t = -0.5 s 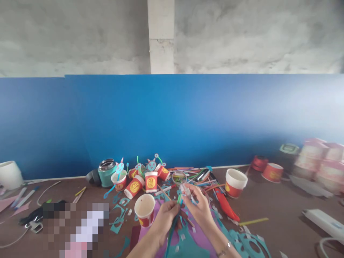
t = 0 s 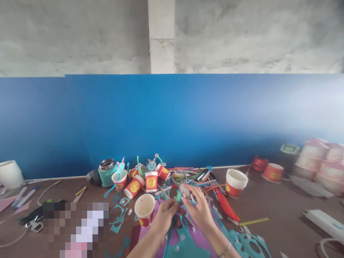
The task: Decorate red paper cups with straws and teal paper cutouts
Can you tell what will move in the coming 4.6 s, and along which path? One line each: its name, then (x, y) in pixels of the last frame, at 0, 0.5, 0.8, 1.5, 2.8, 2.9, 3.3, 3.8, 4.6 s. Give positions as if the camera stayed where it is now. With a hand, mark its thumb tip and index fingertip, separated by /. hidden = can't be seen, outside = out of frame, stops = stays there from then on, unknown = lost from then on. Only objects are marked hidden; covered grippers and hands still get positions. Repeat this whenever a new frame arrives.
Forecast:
bundle of green and blue straws: (172, 222) (172, 202) (175, 202) (177, 198) (175, 198) (176, 197) (176, 198) (174, 216) (175, 197)
roll of clear tape: (185, 191) (185, 202) (186, 204) (185, 204) (184, 203) stops
left hand: (182, 200)/(182, 209) (177, 200)/(177, 204) (178, 204)/(178, 200) (176, 204)/(179, 200) (178, 196)/(177, 203) (177, 197)/(177, 202) (179, 198)/(178, 203) (180, 199)/(177, 204) (176, 197)/(178, 200)
right hand: (184, 197)/(182, 188) (181, 197)/(178, 201) (179, 197)/(178, 202) (177, 196)/(180, 208) (181, 201)/(180, 199) (181, 200)/(180, 199) (184, 204)/(182, 199) (183, 203)/(182, 203) (179, 200)/(180, 194)

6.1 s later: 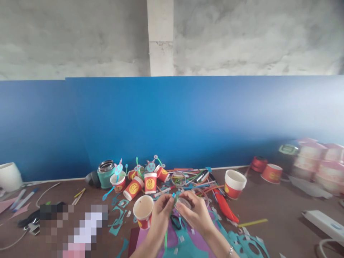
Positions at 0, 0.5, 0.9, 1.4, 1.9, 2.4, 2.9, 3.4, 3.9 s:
bundle of green and blue straws: (168, 221) (168, 221) (169, 219) (170, 218) (172, 221) (175, 208) (170, 207) (169, 210) (168, 213)
left hand: (174, 197)/(175, 201) (175, 198)/(173, 197) (176, 198)/(175, 195) (177, 201)/(173, 194) (180, 202)/(177, 199) (182, 203)/(181, 199) (175, 198)/(176, 200) unknown

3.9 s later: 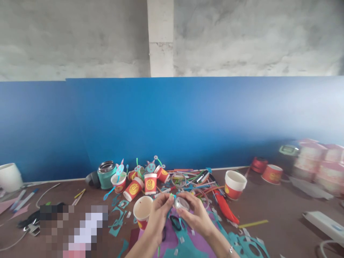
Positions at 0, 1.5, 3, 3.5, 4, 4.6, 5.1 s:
bundle of green and blue straws: (168, 214) (172, 200) (162, 197) (161, 190) (161, 183) (165, 188) (167, 186)
roll of clear tape: (182, 205) (181, 206) (165, 210) (162, 201) (162, 194) (166, 197) (167, 197)
black-handled scissors: (176, 223) (176, 223) hidden (182, 224) (191, 204) (183, 202) (185, 202)
left hand: (174, 196)/(174, 201) (173, 198)/(177, 200) (162, 200)/(166, 198) (161, 192)/(167, 191) (161, 184)/(165, 185) (168, 189)/(172, 191) (170, 185)/(173, 187)

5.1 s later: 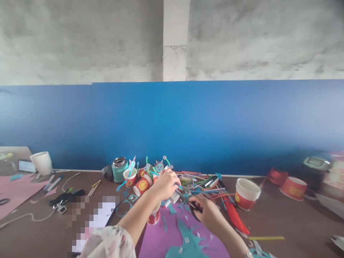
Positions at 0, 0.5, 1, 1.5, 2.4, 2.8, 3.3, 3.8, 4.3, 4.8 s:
bundle of green and blue straws: (175, 186) (171, 172) (168, 224) (165, 222) (163, 220) (164, 220) (164, 220) (164, 220) (172, 217) (179, 220)
black-handled scissors: (192, 204) (192, 204) (194, 204) (194, 210) (197, 209) (197, 209) (195, 208) (197, 209) (191, 207) (189, 218)
left hand: (177, 185)/(181, 187) (178, 173)/(180, 168) (180, 186)/(181, 198) (179, 193)/(179, 198) (181, 195)/(180, 198) (183, 196)/(181, 199) (183, 194)/(181, 199) (183, 195)/(180, 200) (180, 191)/(179, 193) (184, 196)/(179, 196)
right hand: (195, 209)/(190, 204) (191, 207)/(188, 200) (188, 201)/(187, 194) (188, 212)/(185, 202) (191, 214)/(187, 206) (189, 213)/(185, 206) (190, 211)/(187, 205) (191, 213)/(189, 206) (190, 210)/(190, 203) (188, 206)/(188, 207)

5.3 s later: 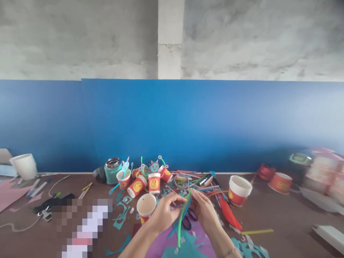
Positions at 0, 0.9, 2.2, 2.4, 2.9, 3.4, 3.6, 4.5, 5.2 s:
bundle of green and blue straws: (182, 214) (183, 205) (178, 198) (178, 197) (182, 201) (182, 200) (183, 199) (183, 193) (169, 200)
red paper cup: (146, 208) (146, 208) (146, 208) (146, 208) (146, 208) (146, 208) (146, 208) (150, 206) (158, 205)
left hand: (183, 208)/(188, 204) (187, 203)/(187, 213) (180, 193)/(181, 199) (184, 199)/(185, 206) (182, 199)/(179, 200) (181, 196)/(175, 204) (181, 195)/(175, 205) (155, 211)/(147, 197) (170, 212)/(156, 199)
right hand: (191, 191)/(189, 192) (186, 195)/(184, 200) (186, 195)/(180, 196) (183, 198)/(179, 202) (185, 194)/(185, 202) (180, 200)/(179, 207) (180, 200)/(177, 204) (182, 184)/(181, 184) (164, 199)/(158, 197)

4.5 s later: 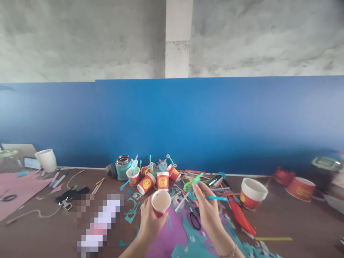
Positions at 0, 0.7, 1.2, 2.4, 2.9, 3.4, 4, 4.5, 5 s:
bundle of green and blue straws: (193, 193) (180, 199) (177, 205) (175, 208) (176, 211) (176, 214) (176, 211) (176, 208) (179, 197)
red paper cup: (160, 204) (170, 207) (169, 206) (174, 211) (175, 211) (174, 211) (174, 214) (174, 211) (177, 208)
left hand: (164, 209)/(157, 195) (180, 211)/(165, 197) (177, 214)/(164, 196) (181, 221)/(173, 200) (178, 223)/(174, 201) (177, 220)/(173, 199) (180, 223)/(173, 202) (179, 222)/(174, 199) (182, 220)/(177, 198)
right hand: (193, 184)/(191, 184) (174, 198)/(168, 196) (171, 204)/(165, 201) (174, 200)/(172, 203) (180, 206)/(177, 215) (180, 205)/(176, 214) (180, 206)/(178, 215) (183, 208)/(177, 202) (183, 194)/(178, 193)

